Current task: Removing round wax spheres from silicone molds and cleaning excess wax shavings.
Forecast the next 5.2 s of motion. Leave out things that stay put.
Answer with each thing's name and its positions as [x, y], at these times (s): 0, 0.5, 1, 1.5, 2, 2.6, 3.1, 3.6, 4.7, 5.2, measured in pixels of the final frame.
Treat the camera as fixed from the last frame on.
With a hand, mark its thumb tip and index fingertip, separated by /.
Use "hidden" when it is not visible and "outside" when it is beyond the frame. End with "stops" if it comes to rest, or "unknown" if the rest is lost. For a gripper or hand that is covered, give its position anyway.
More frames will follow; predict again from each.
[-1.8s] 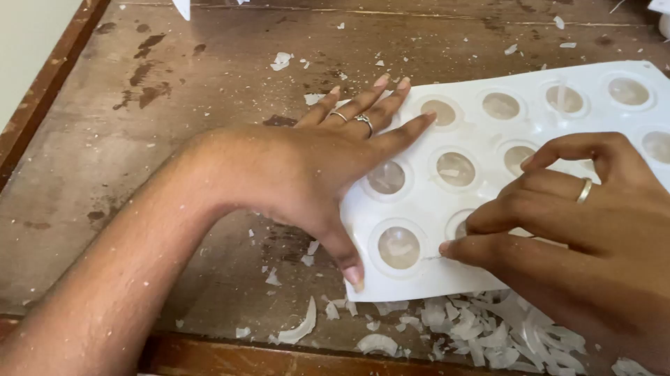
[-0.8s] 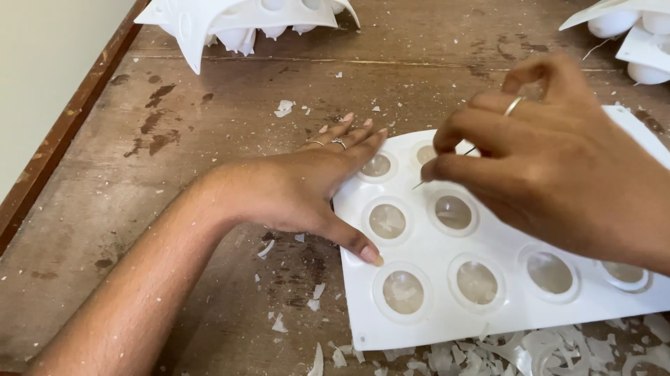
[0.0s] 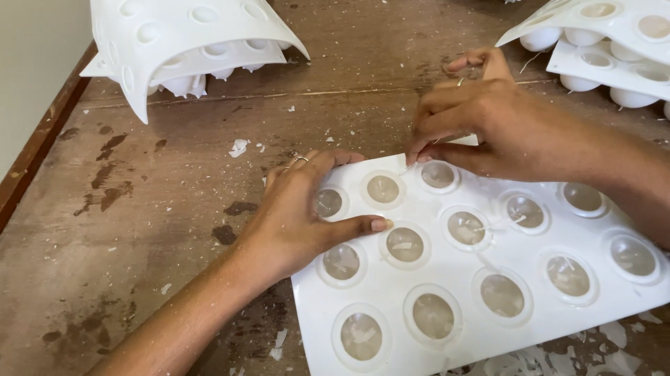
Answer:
thin metal needle: [414, 164] [411, 172] [409, 172] [407, 171] [408, 166] [393, 163] hidden hidden hidden hidden
left hand: [386, 235]/[357, 163] [385, 226]/[372, 164] [386, 221]/[376, 164] [383, 221]/[372, 170] [385, 222]/[371, 172] [388, 224]/[372, 166] [387, 226]/[369, 168] [385, 222]/[364, 178] [387, 222]/[367, 186] [387, 228]/[367, 186]
right hand: [429, 168]/[418, 162] [436, 168]/[411, 170] [427, 168]/[405, 165] [420, 170]/[411, 167] [422, 168]/[406, 160] [410, 168]/[397, 158] [390, 158]/[372, 161] [384, 164]/[373, 161] [382, 172]/[362, 176] [384, 186]/[361, 187]

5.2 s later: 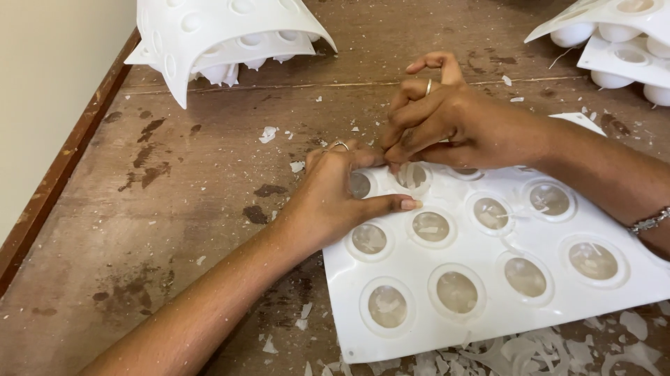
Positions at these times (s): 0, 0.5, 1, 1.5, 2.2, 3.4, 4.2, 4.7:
thin metal needle: hidden hidden [430, 182] [449, 196] hidden [446, 204] [468, 156] [416, 135]
left hand: [412, 212]/[393, 174] [409, 211]/[397, 156] [409, 216]/[404, 158] [408, 182]/[403, 144] [434, 263]/[414, 158] [429, 272]/[413, 159] [433, 273]/[407, 155] [434, 272]/[408, 182]
right hand: [411, 173]/[389, 173] [464, 157]/[445, 152] [452, 184]/[432, 177] [479, 206]/[462, 195] [442, 203]/[430, 201] [479, 234]/[442, 245] [497, 221]/[458, 216] [467, 212]/[422, 217]

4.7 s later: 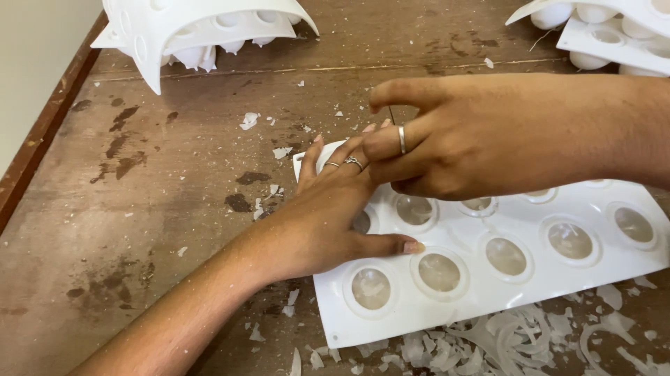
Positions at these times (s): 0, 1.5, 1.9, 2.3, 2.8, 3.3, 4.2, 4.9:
thin metal needle: [393, 117] [405, 97] [417, 117] [426, 132] [438, 152] [466, 144] hidden [430, 197]
left hand: [413, 256]/[388, 167] [416, 258]/[381, 157] [417, 257]/[381, 175] [413, 259]/[378, 185] [412, 253]/[382, 139] [412, 254]/[384, 140] [412, 253]/[379, 140] [414, 260]/[389, 146]
right hand: [444, 194]/[400, 200] [452, 179]/[420, 178] [454, 178]/[428, 168] [474, 178]/[443, 164] [469, 196]/[435, 193] [474, 192]/[450, 186] [449, 198]/[442, 183] [454, 206]/[441, 195]

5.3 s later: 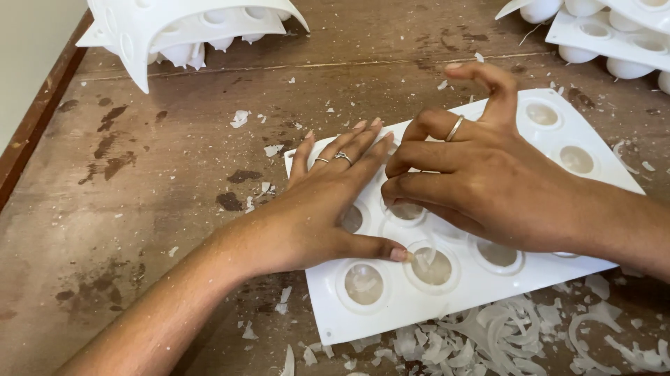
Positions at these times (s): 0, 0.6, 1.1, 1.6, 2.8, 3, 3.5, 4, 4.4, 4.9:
white silicone mold with wax-filled round cavities: [467, 204] [466, 202] [468, 199] [470, 200] [466, 194] [463, 193] [460, 192] [457, 192] [460, 191] [466, 194]
thin metal needle: hidden hidden hidden hidden [397, 196] [377, 194] hidden hidden hidden hidden
left hand: [399, 266]/[381, 139] [398, 262]/[380, 138] [401, 262]/[380, 135] [389, 266]/[385, 138] [329, 246]/[345, 158] [334, 258]/[340, 132] [335, 259]/[340, 132] [336, 256]/[344, 130] [337, 255]/[345, 136] [336, 259]/[342, 145]
right hand: [414, 209]/[400, 201] [413, 204]/[396, 189] [426, 205]/[407, 201] [432, 190]/[418, 182] [416, 204]/[405, 183] [405, 201]/[388, 189] [374, 191]/[359, 182] [371, 181]/[357, 171] [353, 184]/[342, 175] [346, 197]/[328, 195]

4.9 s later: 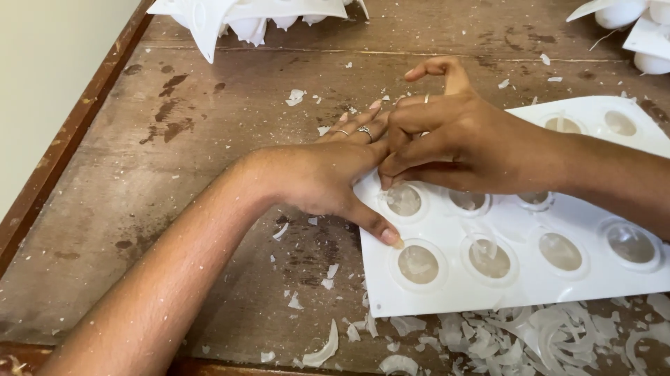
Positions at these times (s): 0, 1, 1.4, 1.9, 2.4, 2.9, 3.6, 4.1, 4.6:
thin metal needle: hidden [422, 169] [406, 168] [415, 166] [423, 165] [431, 163] hidden hidden [420, 176]
left hand: [386, 249]/[398, 136] [392, 248]/[398, 178] [389, 252]/[411, 143] [392, 249]/[401, 139] [395, 252]/[402, 168] [391, 254]/[407, 150] [387, 255]/[409, 129] [388, 258]/[412, 129] [387, 257]/[406, 138]
right hand: [404, 187]/[387, 183] [443, 205]/[413, 218] [429, 167]/[403, 162] [449, 184]/[430, 184] [442, 198]/[433, 202] [450, 201]/[425, 207] [446, 219]/[430, 208] [433, 220]/[419, 204] [439, 169]/[420, 176]

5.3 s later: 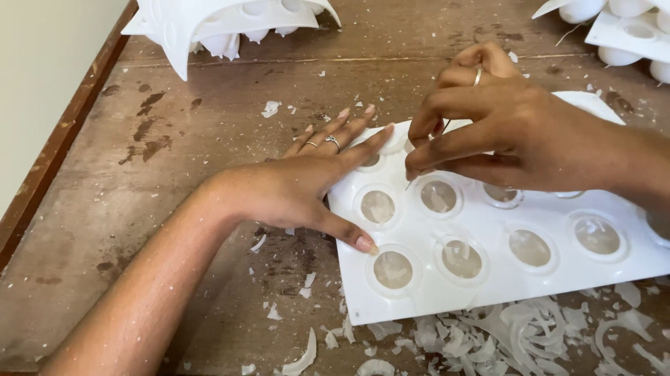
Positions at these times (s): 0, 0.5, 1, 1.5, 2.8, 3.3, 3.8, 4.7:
white silicone mold with wax-filled round cavities: [501, 196] [498, 200] [499, 201] [504, 198] [491, 196] [489, 197] stops
thin metal needle: [418, 173] [422, 169] [411, 155] [406, 147] [386, 152] [384, 150] [386, 149] [371, 151]
left hand: [364, 257]/[381, 132] [370, 220]/[380, 128] [350, 183]/[369, 125] [353, 216]/[369, 128] [349, 211]/[361, 130] [357, 189]/[360, 145] [358, 192]/[363, 148] [361, 194]/[364, 135]
right hand: [443, 182]/[413, 177] [446, 176]/[421, 162] [432, 159]/[418, 142] [412, 150]/[407, 139] [393, 138]/[400, 145] [399, 137]/[403, 145] [395, 136]/[404, 145] [388, 148]/[399, 148]

